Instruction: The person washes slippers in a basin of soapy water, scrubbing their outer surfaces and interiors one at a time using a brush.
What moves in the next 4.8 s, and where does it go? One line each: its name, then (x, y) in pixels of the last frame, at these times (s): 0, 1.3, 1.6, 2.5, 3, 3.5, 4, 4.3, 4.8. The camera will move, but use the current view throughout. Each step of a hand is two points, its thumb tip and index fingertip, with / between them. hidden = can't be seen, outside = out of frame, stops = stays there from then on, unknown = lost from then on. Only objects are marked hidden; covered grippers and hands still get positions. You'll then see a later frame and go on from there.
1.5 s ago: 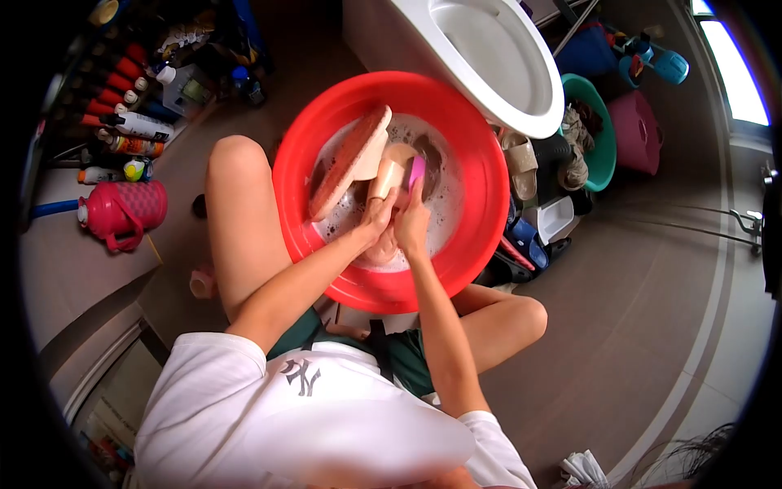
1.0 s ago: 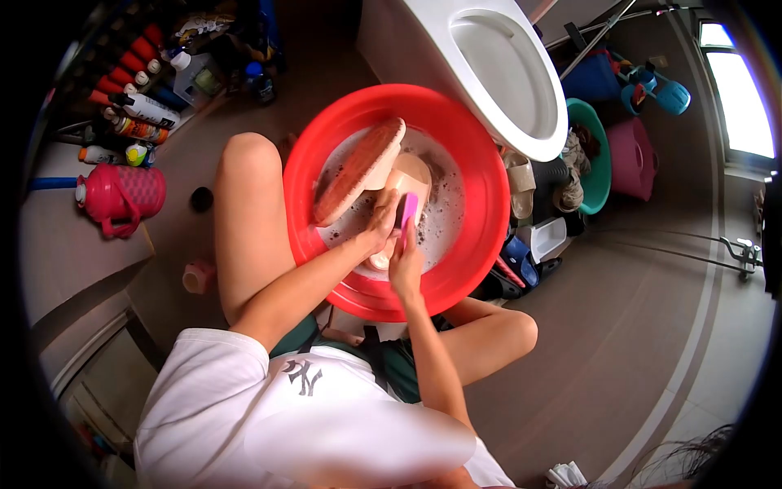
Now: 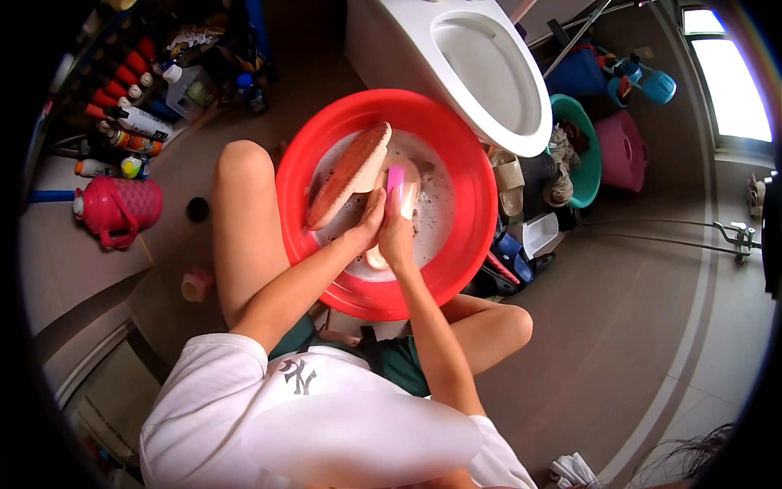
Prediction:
pink scrubbing brush: (395, 185) (406, 232) (413, 231) (399, 198) (410, 180) (461, 212) (432, 268) (430, 272) (435, 261)
beige slide slipper: (396, 205) (393, 209) (393, 212) (406, 210) (393, 210) (406, 224) (392, 249) (397, 253) (400, 233)
left hand: (379, 187)/(386, 179) (394, 194)/(405, 212) (374, 197)/(393, 207) (399, 208)/(408, 205) (405, 214)/(410, 225) (419, 243)/(413, 241) (413, 253)/(391, 244) (419, 257)/(395, 245) (412, 235)/(401, 233)
right hand: (385, 211)/(398, 188) (395, 262)/(409, 236) (408, 259)/(419, 236) (397, 232)/(403, 198) (412, 208)/(412, 178) (468, 237)/(471, 213) (430, 299)/(439, 269) (424, 306)/(436, 279) (427, 294)/(441, 268)

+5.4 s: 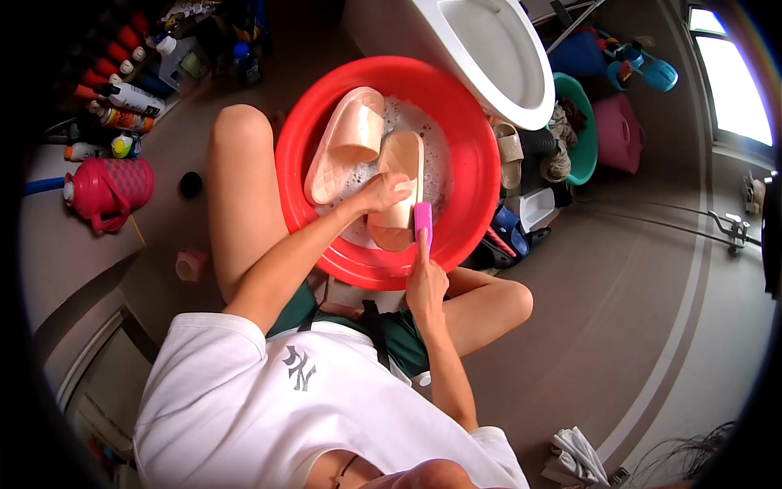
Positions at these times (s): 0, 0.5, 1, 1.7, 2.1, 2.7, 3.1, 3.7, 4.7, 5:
pink scrubbing brush: (423, 224) (426, 188) (414, 242) (429, 169) (421, 255) (499, 214) (439, 183) (420, 144) (434, 202) (436, 180)
beige slide slipper: (396, 189) (395, 203) (397, 199) (400, 196) (401, 193) (423, 208) (378, 184) (371, 180) (387, 188) (383, 189)
left hand: (410, 192)/(407, 184) (411, 204)/(408, 203) (410, 199)/(405, 199) (412, 192)/(409, 189) (412, 184)/(412, 186) (446, 202)/(457, 195) (409, 171)/(416, 166) (398, 166)/(412, 170) (396, 159)/(403, 160) (397, 165)/(401, 166)
right hand: (419, 262)/(429, 230) (413, 222)/(426, 195) (407, 288)/(421, 250) (431, 188)/(437, 168) (411, 292)/(425, 264) (479, 255)/(498, 226) (431, 214)/(447, 188) (411, 166)/(420, 144) (431, 241)/(438, 210) (441, 217)/(441, 184)

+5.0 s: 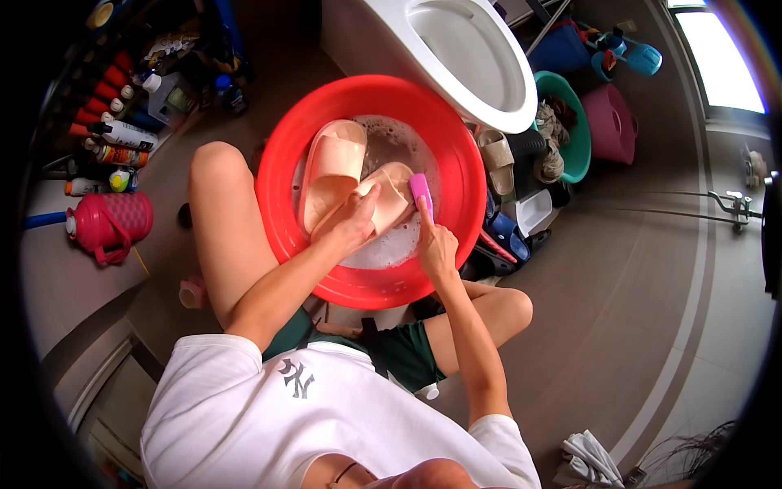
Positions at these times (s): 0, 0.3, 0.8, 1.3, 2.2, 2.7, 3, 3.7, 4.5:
pink scrubbing brush: (420, 194) (397, 171) (425, 196) (391, 220) (392, 182) (425, 159) (430, 169) (399, 208) (466, 213)
beige slide slipper: (369, 208) (361, 217) (365, 216) (365, 211) (380, 213) (394, 207) (385, 221) (360, 224) (393, 197)
left hand: (380, 183)/(385, 184) (381, 194)/(377, 196) (401, 213)/(401, 206) (389, 253)/(382, 246) (383, 258)/(372, 248) (373, 237)/(373, 229) (400, 247)/(375, 167) (395, 241)/(394, 186) (399, 257)/(389, 221)
right hand: (428, 231)/(425, 198) (403, 188)/(396, 170) (435, 219)/(430, 196) (411, 254)/(402, 226) (408, 223)/(403, 192) (420, 214)/(439, 163) (417, 221)/(445, 178) (409, 257)/(410, 221) (434, 239)/(468, 222)

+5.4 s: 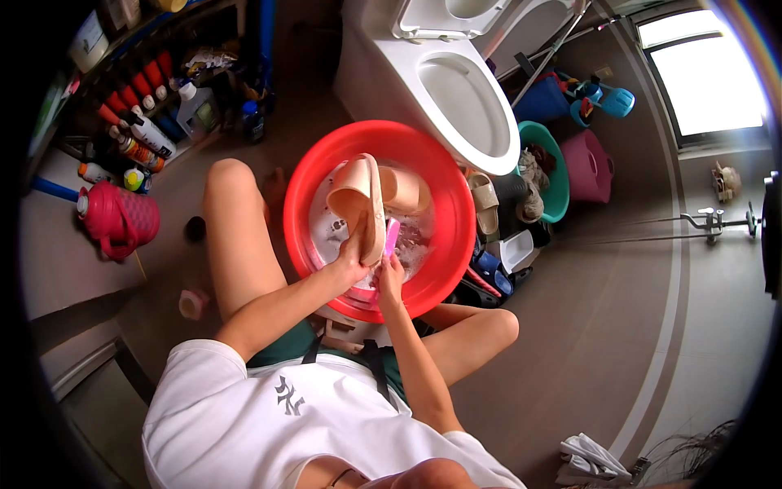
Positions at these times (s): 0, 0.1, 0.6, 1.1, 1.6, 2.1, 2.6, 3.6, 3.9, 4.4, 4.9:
pink scrubbing brush: (391, 238) (395, 243) (398, 258) (398, 231) (389, 171) (425, 199) (399, 252) (377, 237) (366, 241) (367, 223) (369, 207)
beige slide slipper: (359, 205) (361, 206) (376, 206) (374, 217) (369, 216) (371, 213) (368, 204) (370, 203) (371, 202) (377, 199) (371, 203)
left hand: (360, 216)/(375, 223) (361, 215)/(375, 222) (377, 213)/(392, 231) (373, 225)/(378, 232) (370, 227)/(373, 237) (372, 232)/(365, 229) (364, 233)/(371, 220) (349, 205)/(374, 206) (350, 202)/(375, 208) (359, 201)/(380, 201) (355, 203)/(378, 208)
right hand: (382, 257)/(386, 246) (393, 263)/(406, 248) (388, 292)/(403, 266) (406, 255)/(408, 229) (394, 179)/(393, 171) (416, 215)/(424, 203) (397, 278)/(403, 260) (387, 265)/(382, 247) (378, 268)/(375, 249) (382, 196)/(382, 198) (372, 222)/(372, 206)

